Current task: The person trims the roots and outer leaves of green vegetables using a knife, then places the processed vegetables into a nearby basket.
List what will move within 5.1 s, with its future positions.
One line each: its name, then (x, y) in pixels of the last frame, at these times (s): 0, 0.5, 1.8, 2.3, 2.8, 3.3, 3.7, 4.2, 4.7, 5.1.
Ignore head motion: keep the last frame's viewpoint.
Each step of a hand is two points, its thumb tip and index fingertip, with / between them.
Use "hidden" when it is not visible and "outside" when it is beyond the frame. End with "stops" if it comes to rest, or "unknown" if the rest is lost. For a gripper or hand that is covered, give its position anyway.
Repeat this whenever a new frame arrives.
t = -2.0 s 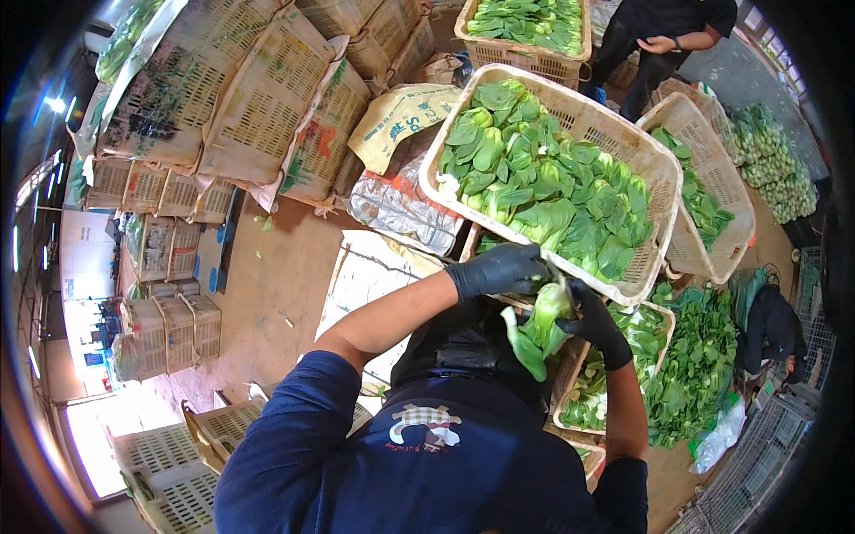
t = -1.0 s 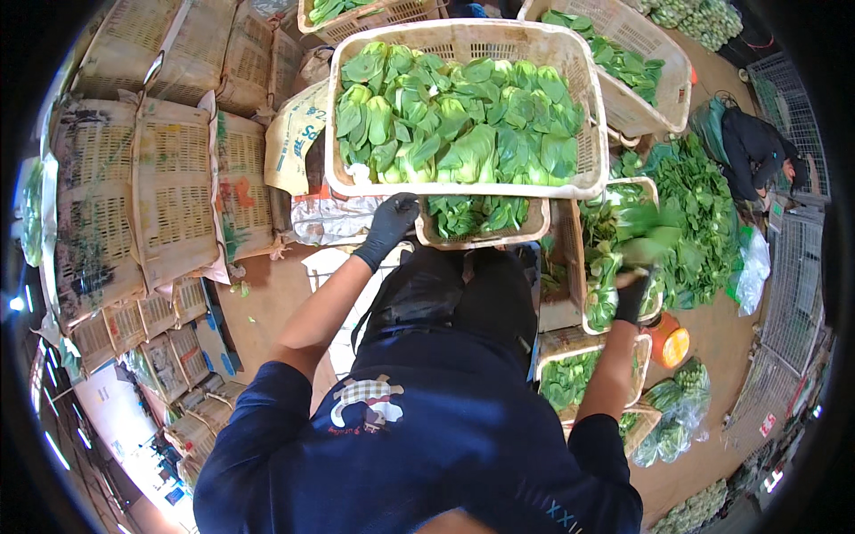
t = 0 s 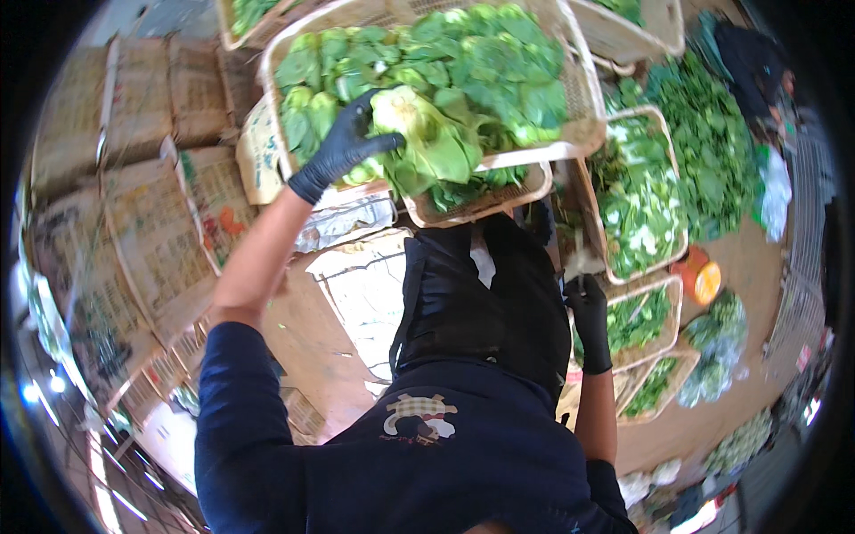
knife: (581, 264) (436, 271) (482, 199) (461, 219) (470, 188) (478, 200) (479, 175) (457, 193) (625, 234) (693, 259)
bok choy head: (422, 136) (435, 285) (428, 273) (470, 263) (479, 268) (471, 294) (456, 254) (427, 261) (590, 204) hidden
left hand: (400, 139)/(399, 94) (441, 283)/(425, 247) (429, 266)/(416, 237) (444, 252)/(451, 216) (452, 234)/(456, 210) (418, 221)/(416, 201) (453, 258)/(455, 230) (428, 280)/(420, 228) (380, 209)/(380, 189) (399, 155)/(407, 149)
right hand: (571, 281)/(572, 288) (470, 272)/(481, 264) (484, 241)/(487, 219) (483, 274)/(464, 224) (488, 242)/(473, 208) (495, 276)/(469, 228) (474, 223)/(474, 191) (475, 227)/(468, 185) (629, 207)/(620, 206) (682, 261)/(673, 254)

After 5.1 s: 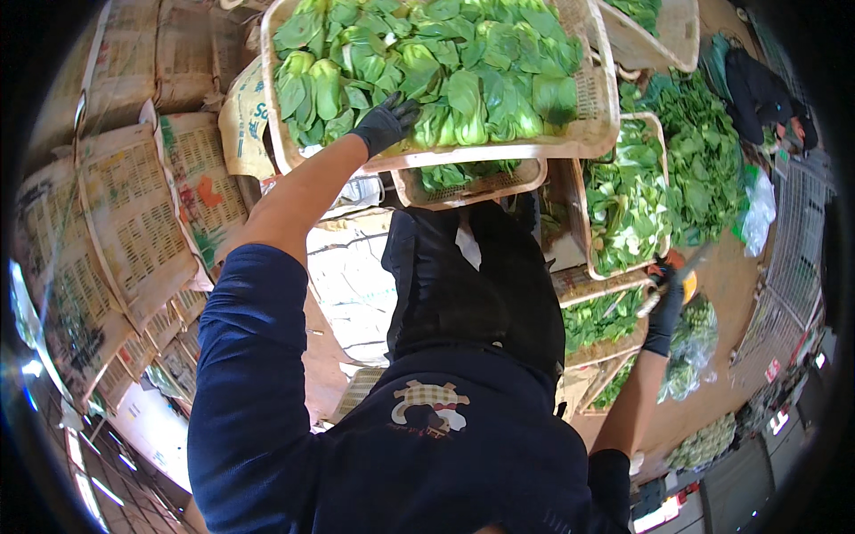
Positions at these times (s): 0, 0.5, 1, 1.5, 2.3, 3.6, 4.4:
knife: (684, 270) (458, 235) (496, 207) (472, 208) (514, 160) (652, 294) (633, 256)
bok choy head: (427, 123) (391, 186) (451, 279) (457, 270) (457, 255) hidden hidden
left hand: (399, 133)/(408, 128) (401, 222)/(374, 146) (461, 305)/(438, 247) (456, 262)/(446, 216) (449, 242)/(455, 217) (339, 79)/(315, 69) (331, 96)/(309, 78)
right hand: (673, 271)/(664, 262) (484, 246)/(500, 240) (503, 226)/(515, 218) (480, 270)/(468, 213) (519, 212)/(520, 183) (647, 298)/(637, 294) (623, 267)/(607, 262)

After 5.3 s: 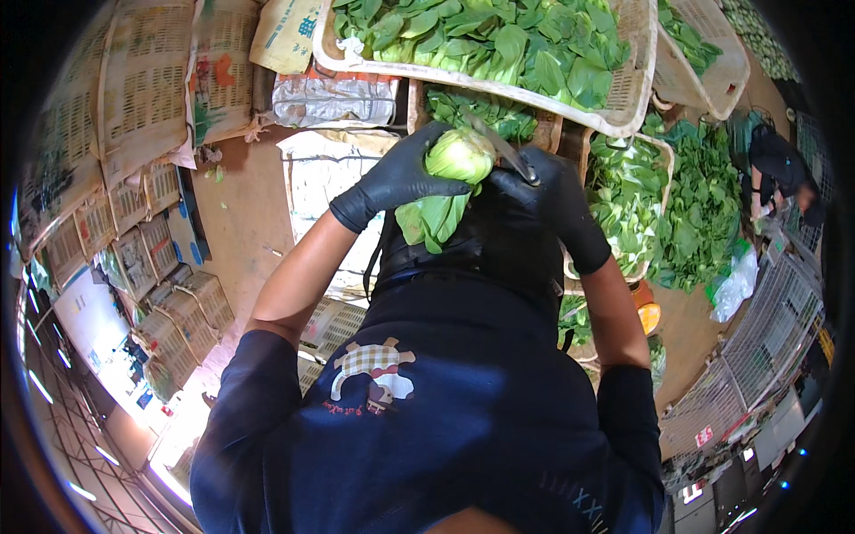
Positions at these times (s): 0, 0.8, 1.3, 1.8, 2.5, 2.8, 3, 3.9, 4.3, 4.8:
knife: (502, 148) (531, 130) (534, 120) (527, 102) (514, 107) (511, 110) (524, 122) (514, 129) (505, 143) (608, 224)
bok choy head: (446, 180) (459, 174) (451, 163) (471, 169) (464, 146) (455, 165) (452, 165) (461, 157) (460, 172) (528, 185)
left hand: (463, 192)/(450, 130) (478, 187)/(463, 124) (459, 146)/(470, 122) (496, 152)/(485, 127) (463, 107)/(485, 119) (473, 142)/(482, 143) (467, 145)/(485, 147) (477, 171)/(481, 117) (474, 190)/(480, 142) (511, 149)/(524, 122)
right hand: (498, 185)/(506, 165) (510, 172)/(517, 153) (513, 148)/(524, 111) (505, 133)/(509, 129) (513, 140)/(529, 127) (510, 153)/(521, 133) (518, 148)/(521, 129) (521, 158)/(539, 151) (510, 174)/(524, 173) (568, 190)/(579, 175)

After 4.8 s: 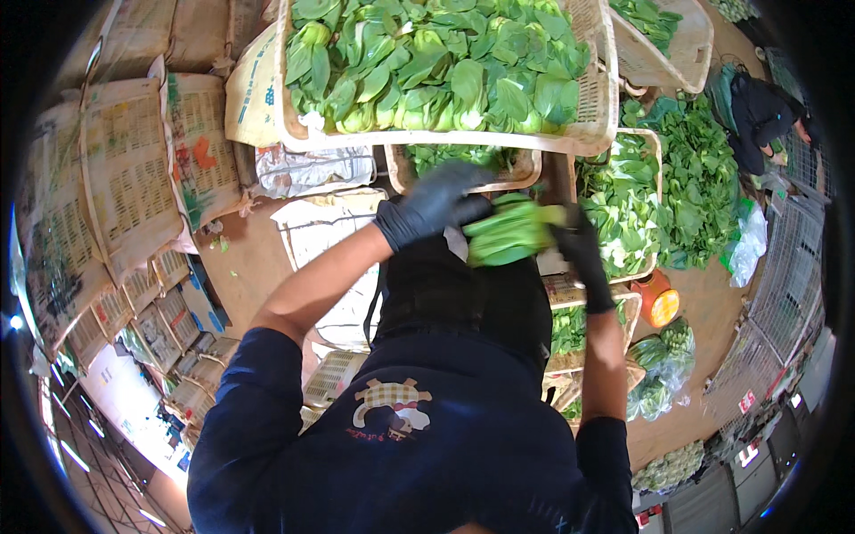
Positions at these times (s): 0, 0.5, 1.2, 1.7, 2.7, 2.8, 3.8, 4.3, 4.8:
knife: (597, 251) (673, 294) (444, 175) (443, 216) (467, 143) (459, 136) (639, 264) (670, 296) (521, 199)
bok choy head: (466, 99) (466, 99) (409, 192) (430, 224) (425, 236) (425, 237) (585, 216) hidden hidden
bok choy head: (310, 51) (310, 51) (310, 51) (310, 51) (310, 51) (310, 51) (310, 51) (314, 41) (329, 79)
left hand: (483, 207)/(491, 175) (477, 113)/(490, 110) (419, 190)/(402, 129) (450, 246)/(407, 181) (449, 237)/(448, 175) (446, 230)/(450, 181) (437, 192)/(436, 164) (324, 47)/(302, 36) (336, 88)/(324, 47)
right hand: (550, 227)/(561, 206) (660, 299)/(651, 293) (474, 190)/(497, 183) (473, 228)/(487, 218) (470, 207)/(469, 184) (469, 198)/(470, 184) (646, 216)/(628, 209) (672, 293)/(666, 285) (518, 221)/(527, 222)

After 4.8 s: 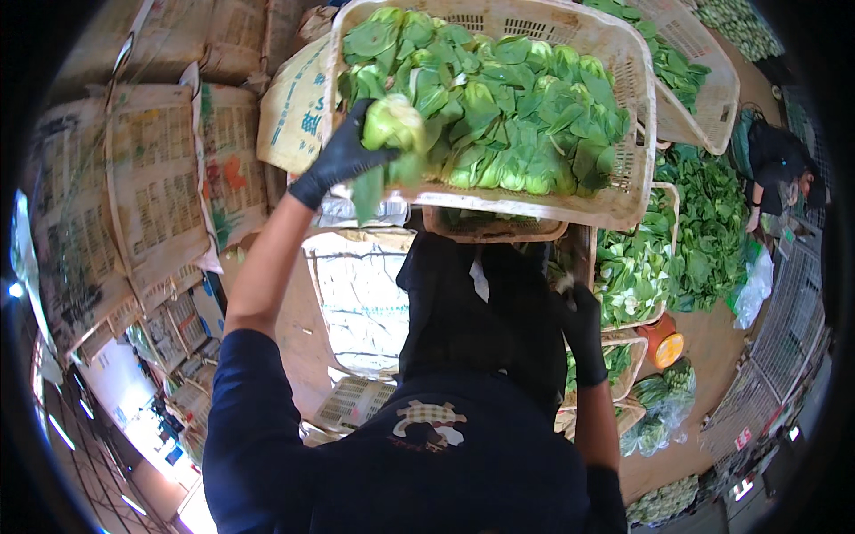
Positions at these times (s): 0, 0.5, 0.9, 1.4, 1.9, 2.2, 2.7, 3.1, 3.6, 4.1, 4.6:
knife: (561, 276) (494, 294) (518, 284) (547, 271) (573, 268) (562, 258) (563, 269) (532, 248) (545, 229) (582, 206) (526, 275)
bok choy head: (391, 139) (477, 349) (500, 375) (518, 366) (533, 343) (519, 348) (533, 347) (523, 344) (535, 340) (509, 341) (507, 336)
left hand: (401, 152)/(388, 102) (494, 315)/(475, 249) (514, 354)/(511, 293) (522, 332)/(515, 273) (536, 322)/(516, 267) (511, 322)/(505, 268) (503, 283)/(506, 265) (521, 294)/(513, 269) (533, 287)/(530, 261) (483, 269)/(502, 246) (464, 252)/(479, 233)
right hand: (556, 296)/(563, 297) (525, 301)/(540, 294) (541, 289)/(549, 282) (539, 325)/(547, 278) (544, 304)/(558, 270) (559, 289)/(561, 272) (535, 296)/(542, 263) (533, 285)/(537, 276) (547, 283)/(555, 265) (561, 244)/(559, 236) (508, 307)/(514, 283)

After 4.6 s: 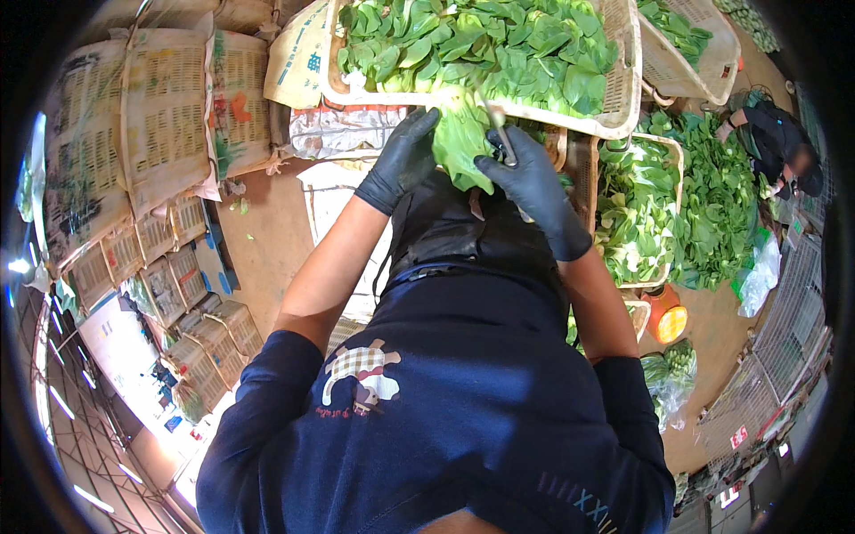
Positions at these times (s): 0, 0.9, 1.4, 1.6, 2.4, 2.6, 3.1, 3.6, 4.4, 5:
knife: (497, 129) (516, 99) (488, 125) (514, 140) (523, 160) (434, 210) (528, 176) (456, 149) (441, 156) (530, 108)
bok choy head: (462, 139) (457, 136) (449, 156) (463, 167) (401, 171) (402, 175) (390, 176) (389, 190) (447, 214) (449, 185)
left hand: (435, 112)/(454, 105) (416, 108)/(444, 102) (423, 124)/(442, 116) (439, 132)/(452, 125) (377, 143)/(395, 115) (384, 147)/(401, 122) (356, 129)/(377, 97) (397, 165)/(396, 121) (430, 170)/(457, 161) (437, 173)/(452, 140)
right hand: (479, 160)/(487, 143) (491, 147)/(503, 115) (473, 158)/(482, 145) (482, 177)/(492, 166) (492, 201)/(504, 174) (456, 230)/(465, 203) (496, 224)/(506, 178) (447, 210)/(441, 180) (484, 180)/(467, 149) (503, 155)/(510, 118)

